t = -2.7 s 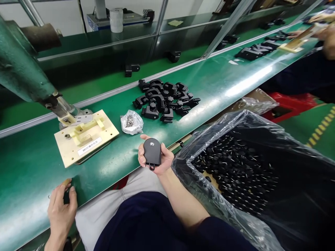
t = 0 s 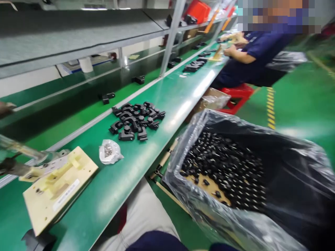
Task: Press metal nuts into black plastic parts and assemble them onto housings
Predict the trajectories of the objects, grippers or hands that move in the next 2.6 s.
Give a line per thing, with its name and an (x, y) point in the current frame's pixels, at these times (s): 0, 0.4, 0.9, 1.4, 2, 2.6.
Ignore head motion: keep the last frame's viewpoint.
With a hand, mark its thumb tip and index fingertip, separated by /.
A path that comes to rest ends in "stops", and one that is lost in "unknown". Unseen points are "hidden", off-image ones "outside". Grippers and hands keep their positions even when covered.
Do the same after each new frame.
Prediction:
black plastic clamp part with knob: hidden hidden hidden (107, 236) outside outside

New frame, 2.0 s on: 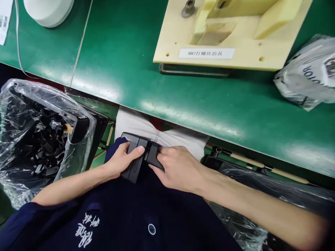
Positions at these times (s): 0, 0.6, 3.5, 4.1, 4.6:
black plastic clamp part with knob: (155, 155) (139, 150) (150, 146) (153, 149) (152, 147)
black plastic housing: (134, 156) (128, 157) hidden (128, 148) (126, 137)
left hand: (146, 143)/(143, 148) (131, 140)/(137, 152) unknown
right hand: (152, 161)/(159, 163) (150, 150)/(150, 157) (136, 145)/(142, 141) (138, 158)/(148, 133) (145, 165)/(150, 130)

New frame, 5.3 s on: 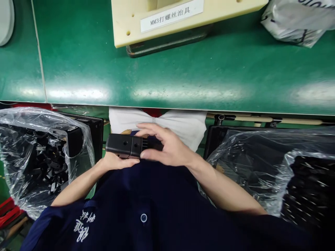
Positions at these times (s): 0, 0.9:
black plastic clamp part with knob: (151, 144) (157, 133)
black plastic housing: (124, 145) (132, 141)
left hand: (137, 159)/(129, 145) (130, 121)/(140, 134)
right hand: (140, 154)/(134, 125) (154, 139)/(152, 127)

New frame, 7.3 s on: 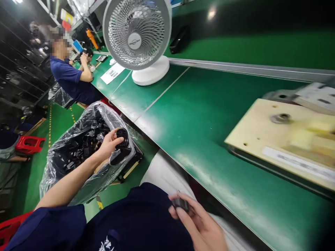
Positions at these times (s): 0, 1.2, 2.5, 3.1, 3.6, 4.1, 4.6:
black plastic clamp part with knob: (181, 205) hidden outside outside outside stops
left hand: (125, 136)/(122, 129) outside/(219, 241) (279, 136)/(242, 113) (259, 136)/(236, 116) (244, 160)/(249, 129) (244, 218)/outside (229, 217)/(279, 239)

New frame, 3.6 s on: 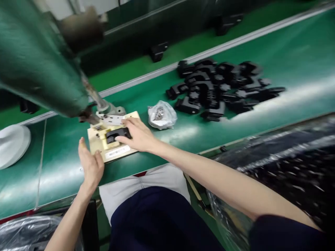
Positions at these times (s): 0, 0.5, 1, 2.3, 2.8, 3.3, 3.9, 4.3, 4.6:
small metal nut: hidden hidden (165, 112) (152, 145) (133, 188) (116, 179) (115, 184) (116, 181) (109, 161)
left hand: (99, 149)/(84, 136) (109, 179)/(110, 170) (109, 185)/(112, 176) (129, 176)/(131, 168) (133, 188)/(132, 175) (115, 175)/(104, 162) (114, 182)/(107, 168) (115, 179)/(110, 166) (108, 160)/(100, 146)
right hand: (117, 135)/(120, 119) (161, 118)/(159, 117) (165, 114)/(163, 114) (154, 143)/(150, 146) (137, 187)/(138, 188) (120, 181)/(118, 183) (117, 181)/(118, 186) (117, 178)/(117, 183) (110, 156)/(111, 162)

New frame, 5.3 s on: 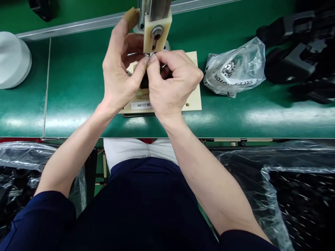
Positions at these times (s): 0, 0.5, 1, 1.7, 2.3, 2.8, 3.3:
left hand: (161, 53)/(135, 5) (161, 47)/outside (157, 54)/outside (154, 50)/outside (152, 58)/(130, 8) (150, 55)/outside (160, 49)/outside
right hand: (149, 55)/(148, 64) (155, 51)/(153, 64) (156, 47)/(153, 65) (157, 56)/(155, 67) (153, 53)/(151, 66) (155, 52)/(153, 69) (155, 47)/(153, 59)

